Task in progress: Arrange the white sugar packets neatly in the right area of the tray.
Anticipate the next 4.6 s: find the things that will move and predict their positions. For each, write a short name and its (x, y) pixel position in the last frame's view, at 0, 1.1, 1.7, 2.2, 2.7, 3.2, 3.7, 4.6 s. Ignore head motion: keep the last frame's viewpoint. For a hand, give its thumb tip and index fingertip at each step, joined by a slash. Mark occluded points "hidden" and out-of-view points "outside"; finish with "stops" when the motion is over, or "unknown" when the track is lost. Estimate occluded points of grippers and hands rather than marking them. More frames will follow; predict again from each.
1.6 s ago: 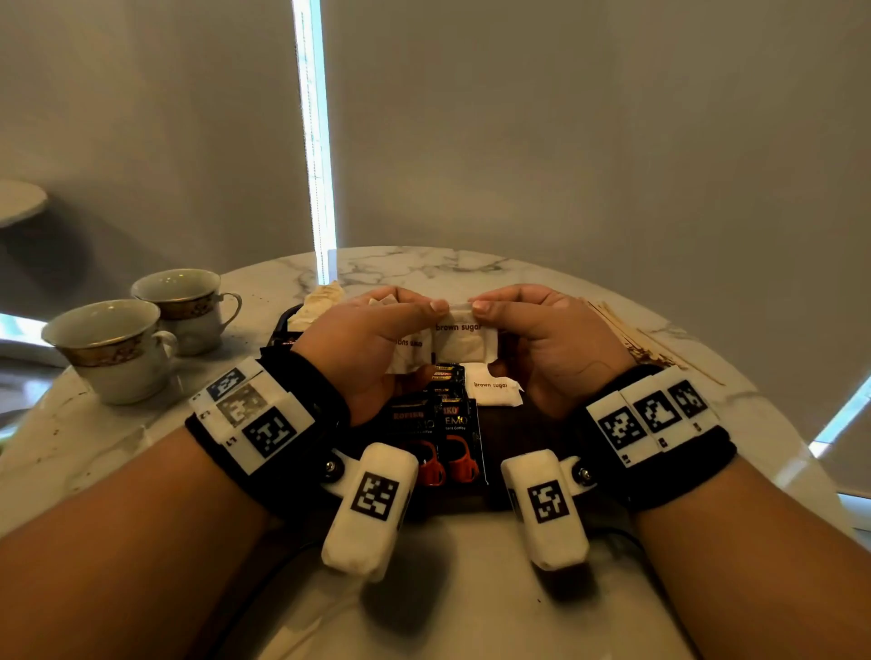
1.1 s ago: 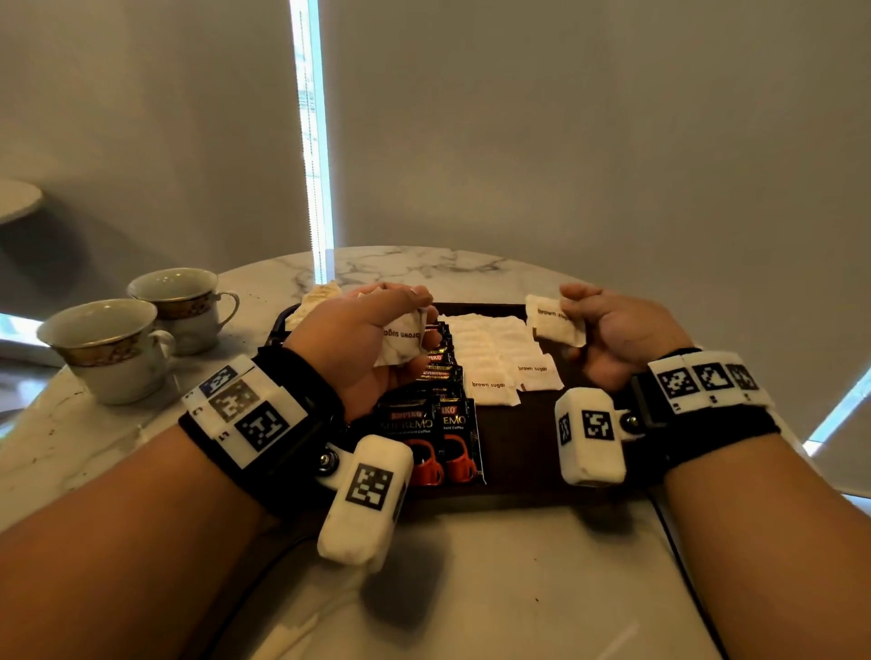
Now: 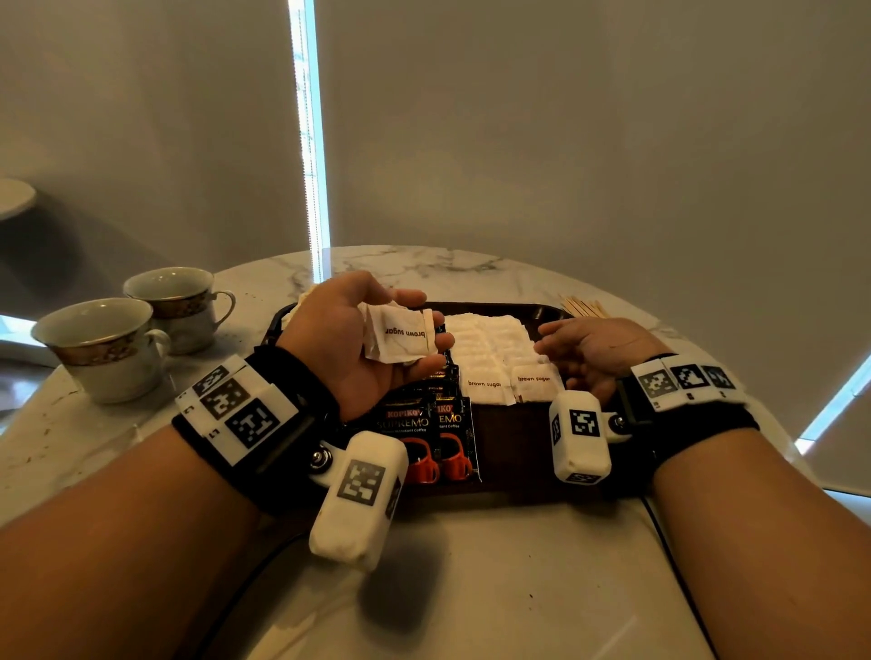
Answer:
white brown-sugar packet: (401, 333) (463, 322) (464, 320) (466, 329) (500, 381) (494, 392) (494, 402) (494, 402)
white brown-sugar packet: hidden (398, 341) (404, 350) (398, 348) (390, 341) (391, 339) (392, 339) (418, 324)
left hand: (393, 301)/(430, 295) (434, 291)/(440, 294) (448, 310)/(447, 298) (428, 297)/(433, 307) (419, 295)/(430, 301) (419, 295)/(431, 302) (426, 297)/(431, 304) (416, 315)/(440, 283)
right hand: (542, 352)/(537, 336) (476, 314)/(478, 301) (466, 312)/(469, 306) (481, 307)/(480, 306) (503, 362)/(493, 362) (504, 374)/(486, 374) (510, 353)/(510, 359) (486, 313)/(486, 317)

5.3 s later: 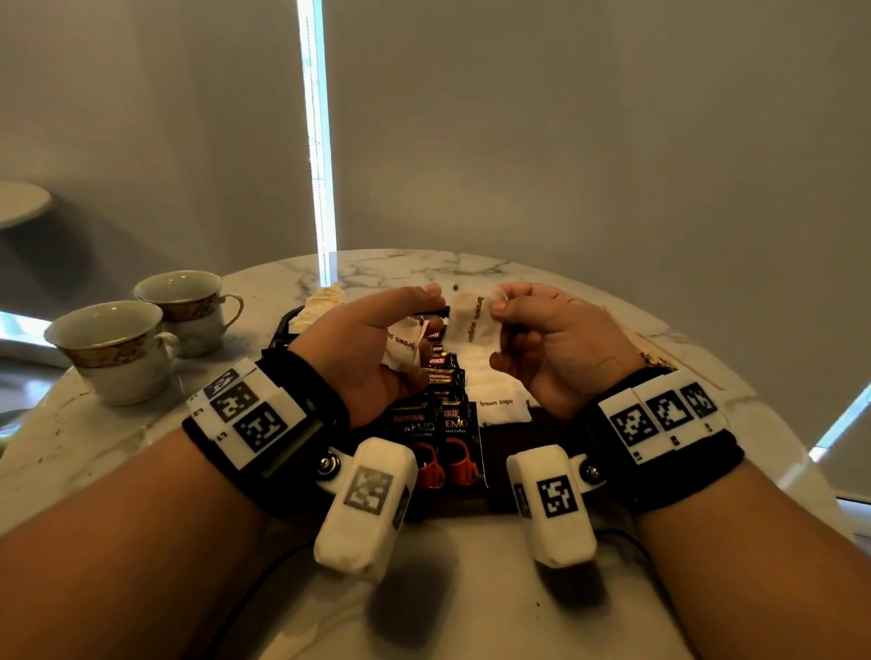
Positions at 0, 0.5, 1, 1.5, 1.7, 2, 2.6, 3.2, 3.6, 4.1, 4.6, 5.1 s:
white brown-sugar packet: (472, 321) (449, 324) (449, 334) (559, 372) (558, 389) (556, 400) (545, 414) stops
white brown-sugar packet: (403, 344) (408, 349) (404, 348) (400, 342) (400, 338) (400, 339) (401, 339) (424, 334) (447, 324) (467, 335) (458, 323) (459, 339)
left hand: (446, 295)/(448, 303) (445, 318)/(438, 302) (438, 293)/(437, 307) (422, 293)/(433, 311) (422, 289)/(435, 308) (423, 289)/(434, 307) (420, 297)/(435, 309) (422, 327)/(450, 294) (446, 316)/(435, 304) (439, 308)/(449, 312) (447, 320)/(449, 306) (443, 305)/(446, 313)
right hand: (489, 308)/(482, 299) (470, 319)/(469, 313) (480, 315)/(476, 315) (563, 359)/(546, 343) (563, 377)/(545, 360) (559, 385)/(542, 367) (558, 359)/(551, 363) (500, 316)/(509, 322) (458, 337)/(466, 334) (483, 310)/(479, 308) (468, 316)/(470, 312) (476, 317)/(474, 322)

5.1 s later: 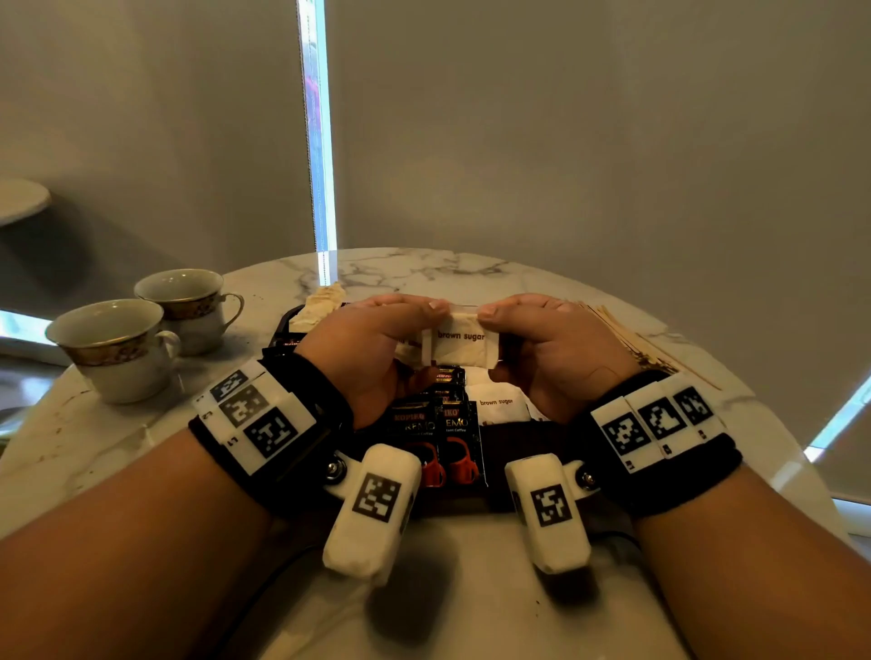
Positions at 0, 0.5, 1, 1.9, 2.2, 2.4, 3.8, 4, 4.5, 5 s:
white brown-sugar packet: (461, 337) (477, 350) (520, 398) (506, 418) stops
white brown-sugar packet: (410, 354) (416, 347) (408, 337) (409, 335) (419, 330) (436, 315) (459, 337) (458, 336) (466, 352) (559, 358)
left hand: (446, 303)/(449, 312) (451, 308)/(446, 310) (436, 297)/(438, 303) (415, 312)/(444, 301) (417, 314)/(448, 297) (436, 315)/(448, 291) (454, 310)/(450, 308) (450, 304)/(440, 311) (459, 316)/(446, 315) (440, 305)/(430, 307)
right hand: (478, 316)/(476, 321) (477, 329)/(473, 328) (518, 384)/(508, 372) (516, 364)/(499, 367) (519, 342)/(503, 346) (494, 317)/(493, 323) (475, 316)/(469, 316) (475, 311)/(483, 319) (464, 323)/(465, 326) (557, 352)/(542, 326)

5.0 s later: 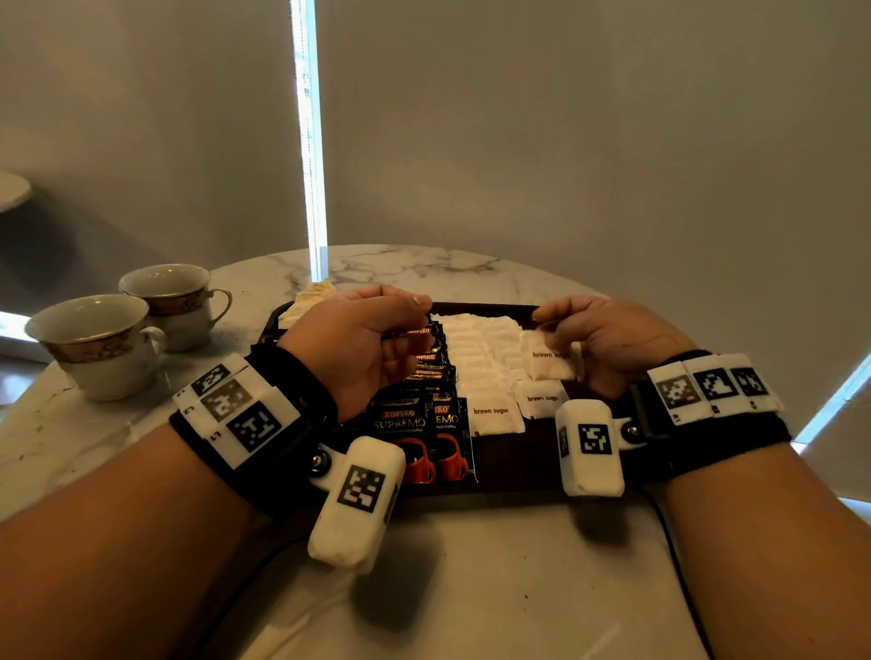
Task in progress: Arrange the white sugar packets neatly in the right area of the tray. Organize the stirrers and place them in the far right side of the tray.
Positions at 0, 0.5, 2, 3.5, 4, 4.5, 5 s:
white brown-sugar packet: (550, 355) (544, 402) (518, 396) stops
left hand: (431, 302)/(421, 304) (430, 299)/(421, 302) (427, 296)/(417, 301) (381, 262)/(375, 267) (386, 265)/(381, 271) (382, 263)/(375, 268) (371, 258)/(364, 264)
right hand: (547, 350)/(533, 323) (552, 370)/(527, 369) (535, 290)/(527, 347) (490, 259)/(508, 311) (595, 354)/(606, 370) (571, 342)/(572, 351) (579, 314)/(582, 321)

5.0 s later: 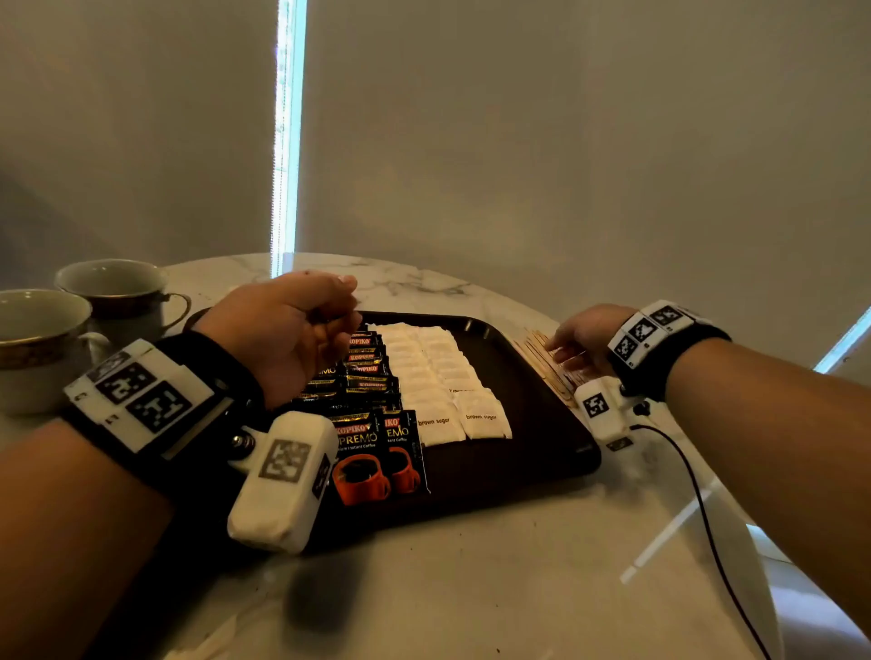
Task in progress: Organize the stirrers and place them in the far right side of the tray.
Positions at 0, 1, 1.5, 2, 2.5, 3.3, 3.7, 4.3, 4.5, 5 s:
bundle of wooden stirrers: (553, 366) (553, 366) (553, 366) (540, 354) (552, 337) (485, 305) (312, 333) (461, 268) (571, 219) (434, 200)
left hand: (353, 280)/(346, 286) (346, 282)/(339, 287) (345, 282)/(338, 287) (342, 280)/(336, 283) (344, 282)/(338, 285) (374, 276)/(371, 286) (383, 290)/(402, 310) (454, 280)/(444, 283) (499, 255)/(492, 247) (436, 184)/(421, 205)
right hand: (549, 350)/(551, 356) (529, 378)/(567, 372) (542, 350)/(597, 357) (533, 373)/(562, 358) (544, 356)/(576, 357) (477, 310)/(473, 318) (337, 341)/(328, 330) (400, 360)/(389, 349) (462, 331)/(438, 329) (488, 261)/(403, 314)

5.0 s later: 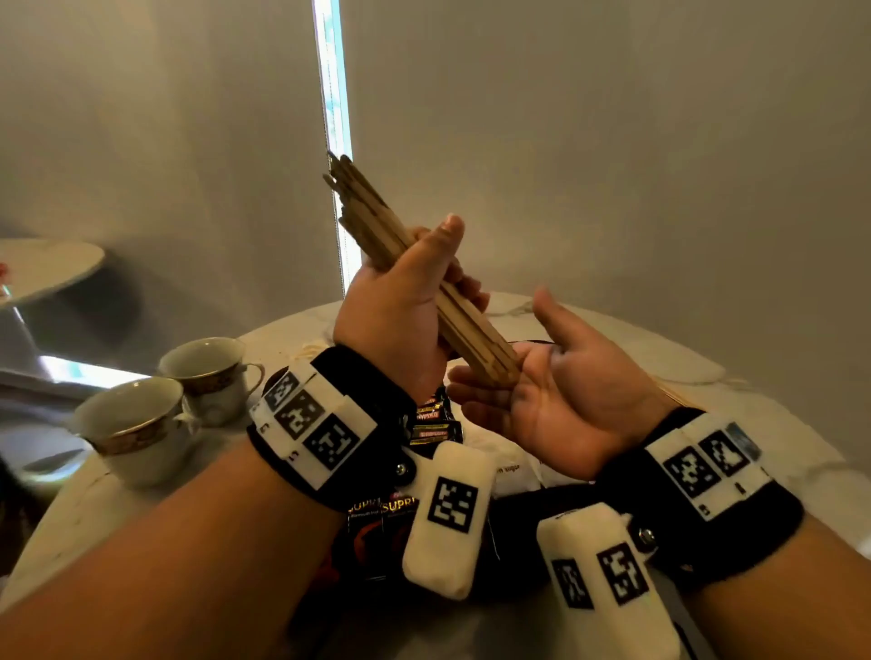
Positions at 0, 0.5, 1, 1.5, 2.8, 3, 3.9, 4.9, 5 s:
bundle of wooden stirrers: (423, 272) (483, 277) (563, 368) (534, 398) (522, 425) (504, 417) (449, 306) (515, 398) (526, 412)
left hand: (459, 228)/(446, 252) (548, 290)/(527, 297) (603, 407)/(589, 383) (569, 432)/(563, 400) (577, 452)/(562, 420) (568, 419)/(555, 392) (514, 295)/(492, 300) (572, 412)/(546, 400) (574, 424)/(550, 410)
right hand: (532, 293)/(451, 360) (596, 265)/(476, 295) (530, 303)/(550, 329) (785, 173)/(622, 214) (683, 266)/(484, 263) (668, 193)/(505, 260) (586, 267)/(449, 303) (750, 163)/(611, 182) (710, 155)/(598, 175)

